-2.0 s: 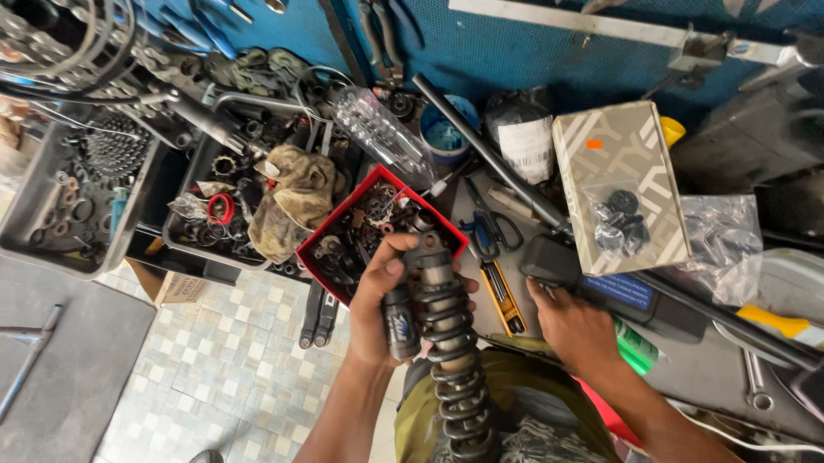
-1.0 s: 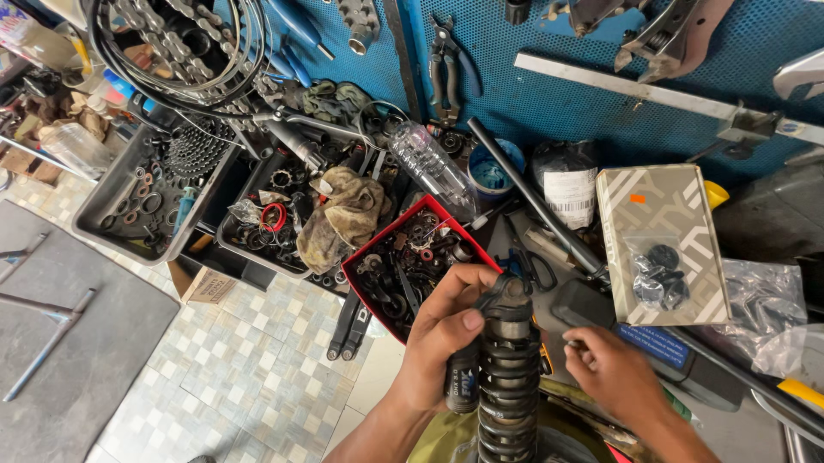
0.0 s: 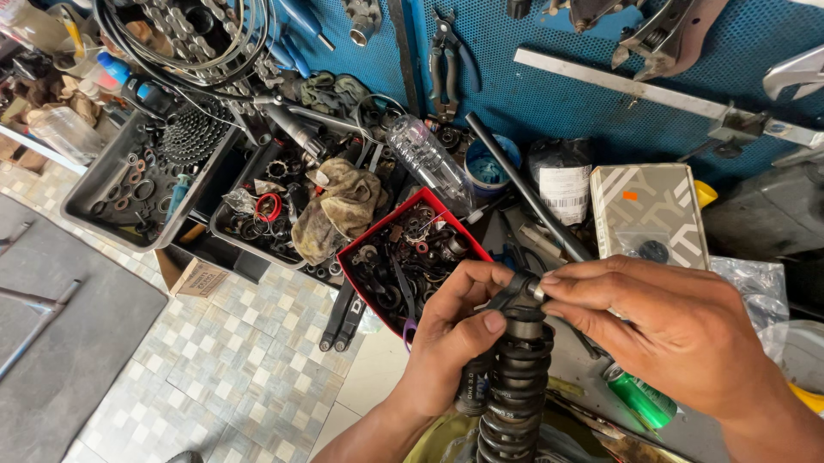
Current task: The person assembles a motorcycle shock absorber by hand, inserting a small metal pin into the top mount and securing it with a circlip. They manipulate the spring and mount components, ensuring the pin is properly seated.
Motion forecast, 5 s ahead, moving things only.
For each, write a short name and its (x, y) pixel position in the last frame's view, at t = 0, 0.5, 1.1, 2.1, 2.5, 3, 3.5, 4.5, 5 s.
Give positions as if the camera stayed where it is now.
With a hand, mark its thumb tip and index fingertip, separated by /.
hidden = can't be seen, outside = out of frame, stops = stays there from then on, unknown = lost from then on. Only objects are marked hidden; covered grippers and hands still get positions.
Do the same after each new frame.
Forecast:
small silver metal pin (bushing): (538, 291) (540, 295) (537, 293) hidden hidden (523, 295) (524, 295) (521, 302) (522, 305)
left hand: (498, 317)/(511, 287) (501, 321)/(515, 294) (499, 321)/(515, 292) (464, 316)/(507, 284) (461, 314)/(503, 284) (476, 312)/(502, 288) (484, 323)/(504, 292) (470, 323)/(508, 294) (470, 325)/(509, 294)
right hand: (555, 318)/(556, 285) (562, 323)/(556, 284) (568, 316)/(554, 286) (554, 313)/(508, 292) (565, 310)/(545, 272) (553, 326)/(533, 285) (563, 327)/(530, 283) (548, 333)/(530, 295) (547, 331)/(527, 293)

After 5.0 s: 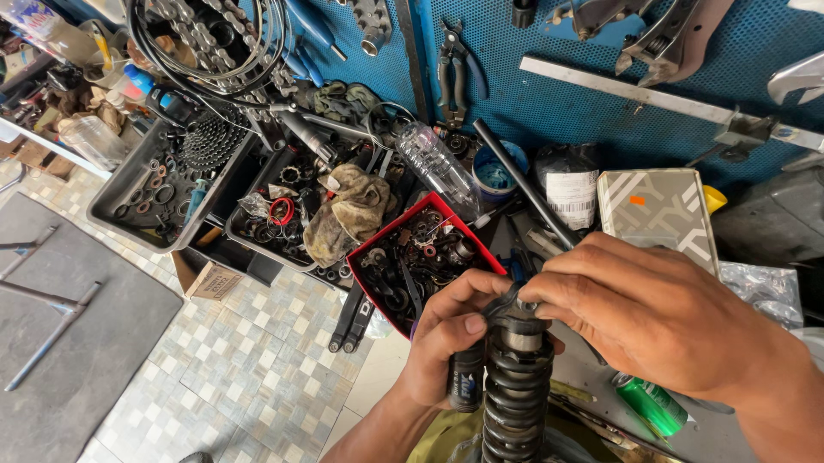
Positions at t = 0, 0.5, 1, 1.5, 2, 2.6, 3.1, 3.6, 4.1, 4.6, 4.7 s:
black coil-spring shock absorber: (518, 390) (517, 391) (522, 384) (524, 370) (530, 370) (523, 382) (590, 379) (601, 371) (594, 354) stops
small silver metal pin (bushing): (527, 304) (525, 302) (544, 290) (545, 296) (555, 299) (559, 292) (590, 312) (602, 310) (590, 288) (590, 296) (590, 298)
left hand: (477, 322)/(515, 294) (478, 322)/(515, 293) (497, 314)/(520, 296) (529, 360)/(520, 298) (554, 387)/(531, 307) (532, 423)/(508, 302) (641, 454)/(554, 332) (641, 437)/(575, 323) (633, 414)/(559, 301) (626, 414)/(558, 309) (627, 412)/(558, 311)
right hand: (551, 329)/(532, 292) (554, 330)/(528, 294) (579, 328)/(558, 294) (562, 317)/(560, 282) (568, 320)/(577, 296) (573, 313)/(572, 289) (608, 307)/(596, 297) (617, 304)/(601, 293) (608, 287)/(594, 275) (609, 292)/(595, 281) (610, 294)/(597, 281)

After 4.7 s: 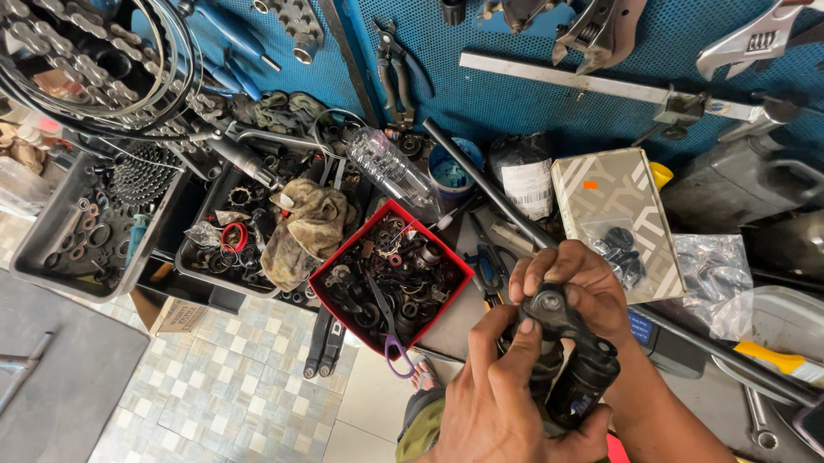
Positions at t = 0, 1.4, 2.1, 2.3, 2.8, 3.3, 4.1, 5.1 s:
black coil-spring shock absorber: (560, 367) (434, 357) (375, 377) (384, 381) (405, 397) (450, 381) (470, 378) (482, 377)
small silver metal pin (bushing): (551, 302) (605, 230) hidden hidden hidden hidden hidden hidden
left hand: (599, 414)/(519, 325) (473, 376)/(392, 292) (299, 377)/(372, 307) (307, 379)/(375, 303) (339, 379)/(406, 299) (403, 375)/(454, 289) (448, 398)/(472, 295) (467, 401)/(483, 270)
right hand: (569, 296)/(556, 283) (625, 240)/(612, 230) (508, 305)/(509, 294) (474, 290)/(481, 263) (490, 271)/(496, 262) (527, 332)/(508, 298) (520, 311)/(515, 299) (519, 309)/(498, 293)

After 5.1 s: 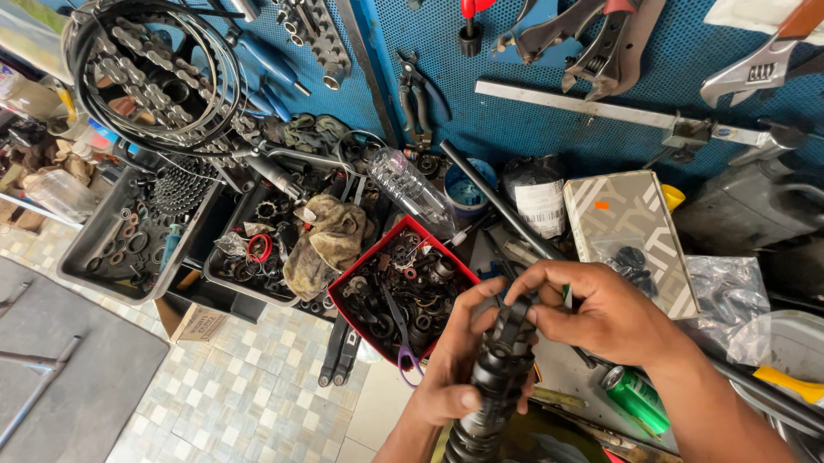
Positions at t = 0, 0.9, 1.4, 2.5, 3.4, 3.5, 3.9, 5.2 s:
black coil-spring shock absorber: (496, 379) (501, 368) (461, 363) (476, 387) (402, 287) (416, 264) (425, 264) (410, 268)
left hand: (481, 397)/(500, 280) (539, 421)/(494, 304) (410, 346)/(457, 274) (437, 355)/(500, 302) (432, 281)/(379, 234) (448, 277)/(415, 212) (465, 267)/(452, 209) (486, 273)/(487, 255)
right hand: (533, 319)/(514, 303) (573, 316)/(565, 299) (548, 316)/(536, 290) (547, 335)/(520, 306) (558, 346)/(568, 322) (562, 350)/(568, 318) (558, 304)/(544, 275) (556, 250)/(539, 229)

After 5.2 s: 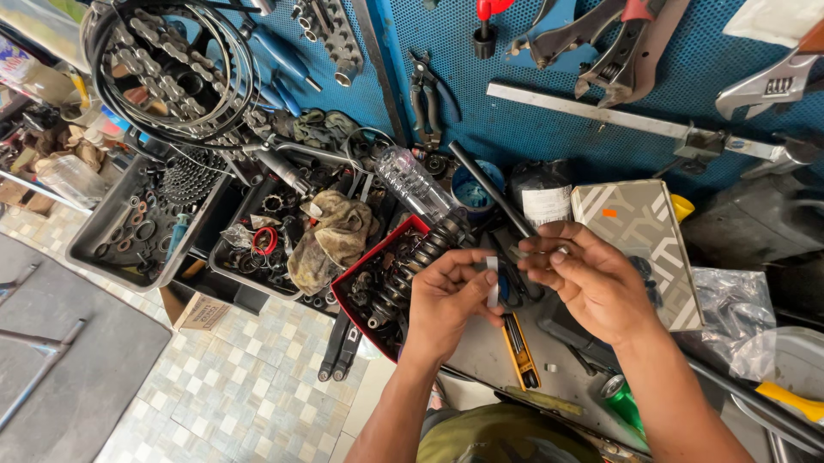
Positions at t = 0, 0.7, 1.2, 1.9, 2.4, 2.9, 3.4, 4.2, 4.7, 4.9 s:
small silver metal pin (bushing): (561, 252) hidden hidden hidden hidden hidden hidden hidden hidden (530, 263)
thin silver metal shim strip: (492, 280) (520, 312) (528, 308) (508, 263) (516, 268) (513, 269) (513, 271) (504, 254) (491, 278) (491, 285)
black-handled scissors: (512, 270) (512, 270) (529, 271) (556, 324) (547, 322) (544, 326) (542, 329) (529, 299) (516, 282) (516, 282)
left hand: (490, 277)/(491, 260) (521, 284)/(522, 280) (531, 288)/(535, 282) (498, 269)/(498, 267) (510, 275)/(504, 275) (506, 275)/(501, 276) (507, 278)/(503, 278) (496, 256)/(501, 251) (485, 261)/(483, 248) (487, 268)/(487, 257)
right hand: (561, 258)/(545, 236) (616, 324)/(601, 322) (521, 311)/(533, 281) (551, 376)/(533, 327) (523, 356)/(525, 322) (522, 357)/(523, 322) (521, 347)/(528, 331) (524, 321)/(541, 306) (538, 283)/(526, 263) (532, 276)/(530, 254)

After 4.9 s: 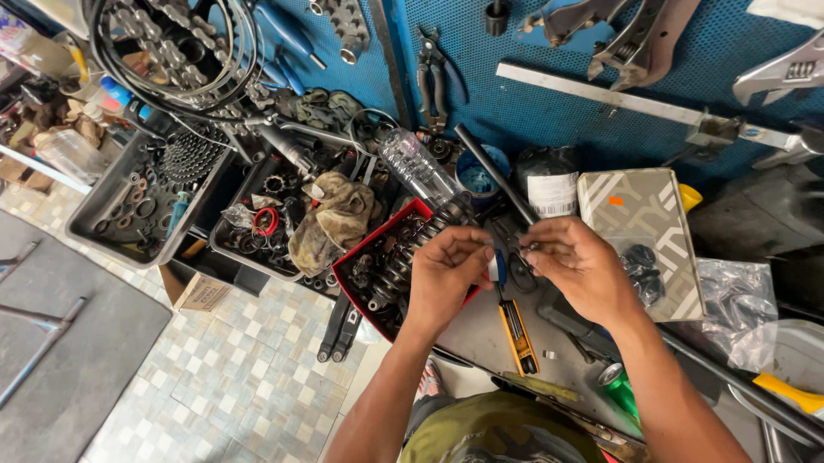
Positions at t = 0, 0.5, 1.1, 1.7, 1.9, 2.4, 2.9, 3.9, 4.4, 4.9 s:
small silver metal pin (bushing): (533, 247) (546, 259) (525, 257) (518, 264) (517, 265) (516, 268) (523, 250) (532, 257) (535, 257) (529, 265)
thin silver metal shim strip: (493, 268) (509, 280) (509, 279) (511, 283) (515, 282) (511, 269) (514, 254) (509, 262) (518, 281) (523, 286)
left hand: (490, 251)/(490, 239) (506, 264)/(509, 249) (504, 265)/(509, 252) (496, 261)/(502, 258) (488, 259)/(499, 257) (493, 263)/(499, 255) (507, 272)/(503, 250) (502, 257)/(507, 238) (511, 265)/(516, 246) (499, 255)/(509, 256)
right hand: (535, 260)/(534, 237) (556, 269)/(546, 245) (536, 275)/(536, 241) (526, 279)/(540, 235) (524, 279)/(541, 240) (521, 279)/(541, 248) (525, 258)/(542, 238) (543, 276)/(549, 246) (548, 278)/(550, 255) (536, 279)/(545, 266)

